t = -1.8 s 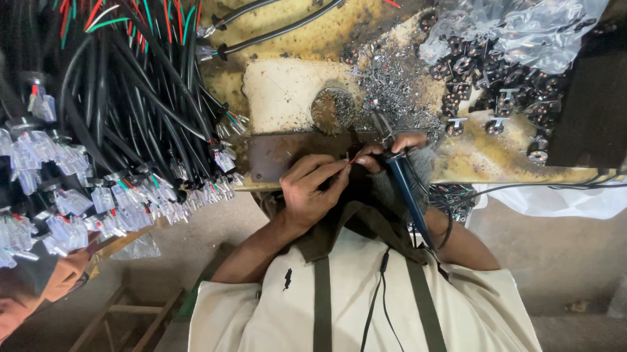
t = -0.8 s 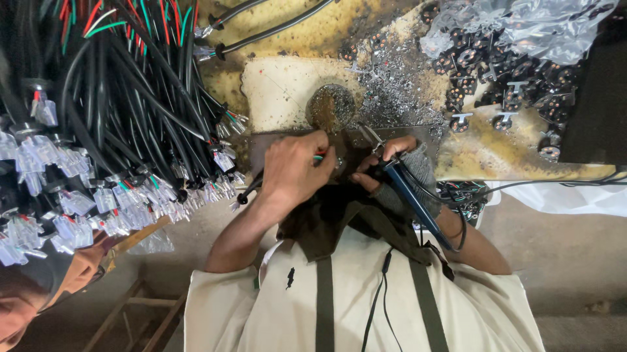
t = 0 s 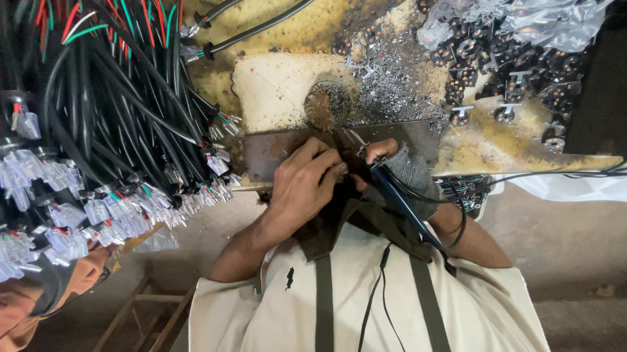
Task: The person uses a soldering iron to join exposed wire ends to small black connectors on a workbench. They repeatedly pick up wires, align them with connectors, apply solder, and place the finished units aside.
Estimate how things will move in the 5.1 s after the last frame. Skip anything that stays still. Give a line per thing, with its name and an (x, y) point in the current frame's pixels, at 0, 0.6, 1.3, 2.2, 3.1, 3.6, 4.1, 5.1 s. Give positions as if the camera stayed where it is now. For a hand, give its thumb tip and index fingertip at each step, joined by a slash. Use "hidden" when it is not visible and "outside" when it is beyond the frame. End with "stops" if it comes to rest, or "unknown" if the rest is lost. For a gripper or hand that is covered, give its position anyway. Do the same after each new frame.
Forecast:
blue soldering iron: (394, 192) (403, 226) (426, 212) (425, 213) (403, 222) hidden hidden (402, 192)
black cable with colored wires: (318, 176) (329, 181) (330, 181) (328, 180) (321, 177) stops
small round black connector: (345, 168) (348, 167) (348, 166) (344, 168) (338, 162) stops
left hand: (339, 167)/(336, 162) (345, 170)/(336, 172) (344, 170)/(336, 170) (340, 174)/(331, 171) (335, 167)/(324, 168) stops
right hand: (367, 170)/(370, 173) (381, 196)/(392, 189) (389, 186)/(396, 187) (396, 191)/(403, 182) (385, 181)/(384, 179) outside unknown

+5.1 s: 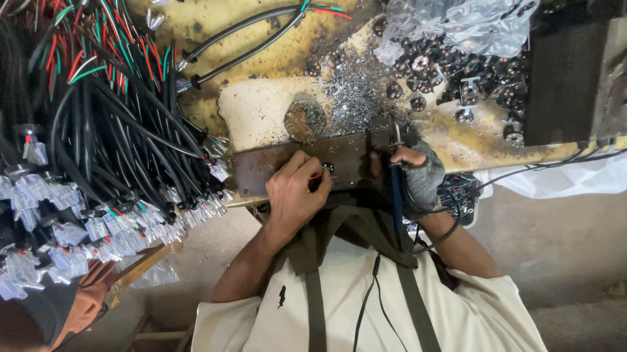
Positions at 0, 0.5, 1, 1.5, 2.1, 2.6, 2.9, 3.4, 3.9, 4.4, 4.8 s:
blue soldering iron: (397, 191) (397, 207) (427, 160) (389, 185) (384, 199) (389, 179) (396, 175) (403, 181) stops
black cable with colored wires: (313, 182) (316, 181) (330, 182) (327, 182) (308, 135) (284, 74) stops
black cable with colored wires: (253, 20) (253, 20) (253, 20) (253, 20) (253, 20) (291, 110) (309, 154) (327, 190) (318, 180) (319, 190) (290, 176)
small round black connector: (328, 168) (328, 166) (338, 164) (337, 163) hidden hidden hidden (371, 94) stops
left hand: (326, 170)/(316, 176) (327, 169)/(317, 174) (338, 168)/(330, 171) (337, 172)/(329, 170) (210, 40)/outside outside (281, 173)/(290, 152) (345, 188)/(342, 186) (337, 171)/(334, 179) (337, 183)/(331, 176) (307, 160)/(300, 156)
right hand: (376, 159)/(390, 159) (383, 164)/(372, 148) (385, 144)/(414, 114) (350, 166)/(377, 148) (357, 161)/(364, 150) (364, 158)/(377, 150) (368, 156)/(386, 140) (363, 163)/(389, 147) (355, 175)/(362, 171) (354, 177)/(357, 174) (359, 172)/(379, 152)

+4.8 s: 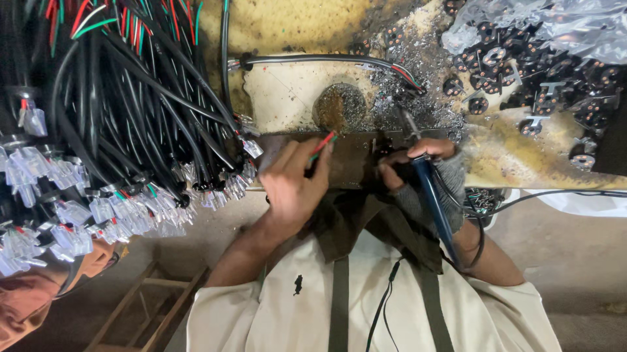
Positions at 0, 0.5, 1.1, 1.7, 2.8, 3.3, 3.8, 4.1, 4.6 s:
blue soldering iron: (430, 191) (413, 202) (450, 221) (605, 212) (406, 207) (425, 210) (419, 200) (447, 219) (428, 238)
black cable with colored wires: (310, 166) (324, 172) (342, 181) (332, 182) (311, 160) (310, 165) (329, 176) (343, 180) (350, 183)
small round black connector: (381, 148) (381, 148) (381, 148) outside hidden hidden hidden hidden hidden
small round black connector: hidden hidden hidden (484, 107) (418, 144) (383, 169) (365, 164) stops
left hand: (331, 150)/(324, 145) (345, 160)/(337, 157) (365, 170)/(360, 161) (358, 170)/(353, 162) (331, 143)/(323, 138) (332, 145)/(325, 142) (348, 161)/(342, 155) (363, 168)/(357, 161) (366, 169)/(360, 164)
right hand: (385, 169)/(412, 151) (385, 181)/(404, 161) (419, 191)/(437, 184) (603, 123)/outside (408, 187)/(395, 168) (383, 175)/(377, 169) (390, 173)/(416, 156) (415, 187)/(434, 180) (410, 201)/(420, 200)

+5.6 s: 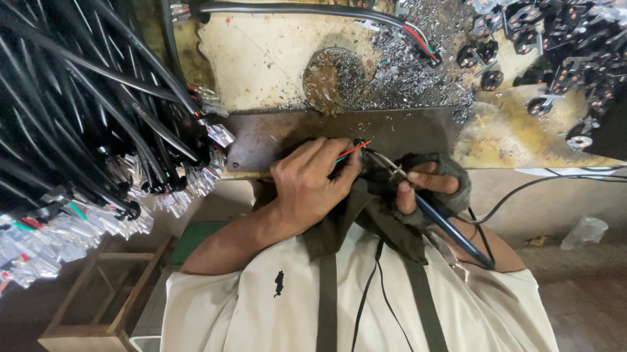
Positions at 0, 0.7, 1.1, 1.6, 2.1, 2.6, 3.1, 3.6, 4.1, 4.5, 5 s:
blue soldering iron: (433, 212) (442, 203) (398, 179) (404, 180) (401, 182) (387, 183) (379, 182) (388, 186) (414, 202) (406, 208) (418, 199)
black cable with colored wires: (336, 166) (334, 167) (325, 159) (326, 156) (284, 144) (287, 156) (303, 172) (320, 164) (326, 162) stops
small round black connector: (364, 156) (362, 155) (359, 154) (368, 150) (345, 134) (341, 151) (348, 161) (351, 163) (342, 159) stops
left hand: (353, 151)/(347, 145) (351, 150)/(344, 148) (341, 153)/(335, 143) (343, 155)/(342, 144) (308, 124)/(305, 121) (312, 135)/(307, 138) (332, 170)/(329, 164) (335, 150)/(328, 146) (340, 147)/(330, 146) stops
right hand: (407, 180)/(419, 176) (400, 175)/(420, 163) (354, 135)/(359, 135) (351, 144)/(354, 140) (351, 154)/(355, 148) (355, 151)/(361, 149) (349, 156)/(355, 158) (357, 159)/(372, 139) (378, 164)/(392, 166) (381, 166)/(396, 166) (385, 169)/(398, 165)

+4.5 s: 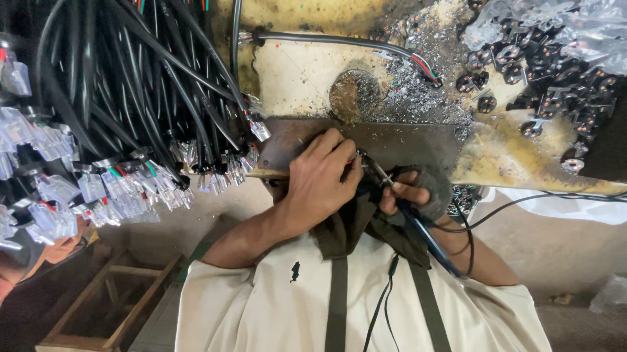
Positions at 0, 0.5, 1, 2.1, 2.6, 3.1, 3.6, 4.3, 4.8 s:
blue soldering iron: (415, 223) (428, 216) (420, 224) (458, 188) (462, 166) (456, 175) (424, 194) (415, 185) (400, 185)
small round black connector: (360, 155) (360, 154) (359, 154) (359, 150) (362, 145) (365, 142) (363, 141) (363, 151) (358, 146)
small round black connector: hidden hidden hidden hidden hidden hidden (440, 137) (394, 147) (387, 146)
left hand: (357, 160)/(349, 158) (357, 159)/(348, 159) (356, 158)/(347, 157) (356, 156)/(347, 157) (359, 151)/(349, 152) (359, 148)/(351, 148) (358, 150)/(349, 150) (366, 156)/(357, 155) (357, 159)/(339, 141)
right hand: (393, 184)/(407, 183) (396, 188)/(409, 184) (397, 185)/(409, 178) (411, 148)/(425, 144) (459, 112)/(462, 111) (455, 130)/(449, 125) (419, 164)/(416, 139) (378, 151)/(413, 142) (369, 145)/(391, 142)

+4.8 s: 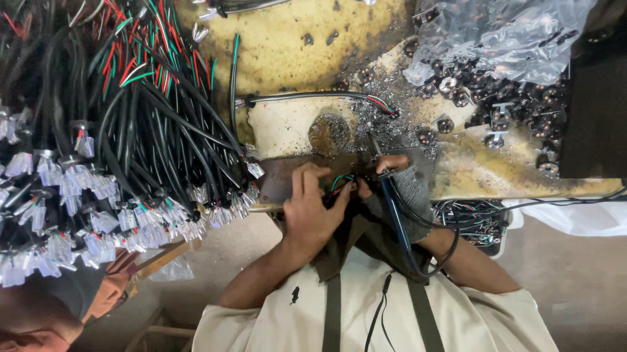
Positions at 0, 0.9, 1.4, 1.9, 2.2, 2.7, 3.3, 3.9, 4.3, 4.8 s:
blue soldering iron: (395, 210) (399, 199) (438, 192) (438, 189) (432, 192) (423, 208) (430, 199) (430, 204) (425, 208) (408, 224)
black cable with colored wires: (329, 196) (274, 8) (274, 8) (274, 8) (274, 8) (274, 8) (274, 8) hidden hidden hidden
black cable with colored wires: hidden (211, 132) (353, 196) (357, 184) (342, 189) (343, 190) (343, 190) (336, 195) (304, 177) (319, 193)
small round black connector: (352, 180) outside outside outside outside hidden hidden hidden hidden hidden
small round black connector: (370, 174) (350, 172) stops
left hand: (347, 189)/(329, 176) (199, 138)/(178, 122) (350, 209)/(349, 200) (373, 183)/(367, 181) (363, 176)/(359, 168) (366, 180)/(364, 177) (355, 186)/(363, 171) (356, 185)/(350, 178) (318, 161)/(313, 159) (337, 181)/(330, 181)
right hand: (362, 177)/(379, 172) (361, 173)/(386, 165) (396, 162)/(424, 147) (383, 173)/(415, 152) (381, 169)/(413, 153) (380, 189)/(409, 173) (376, 173)/(383, 172) (373, 184)/(387, 173) (380, 185)/(406, 171) (380, 198)/(399, 186)

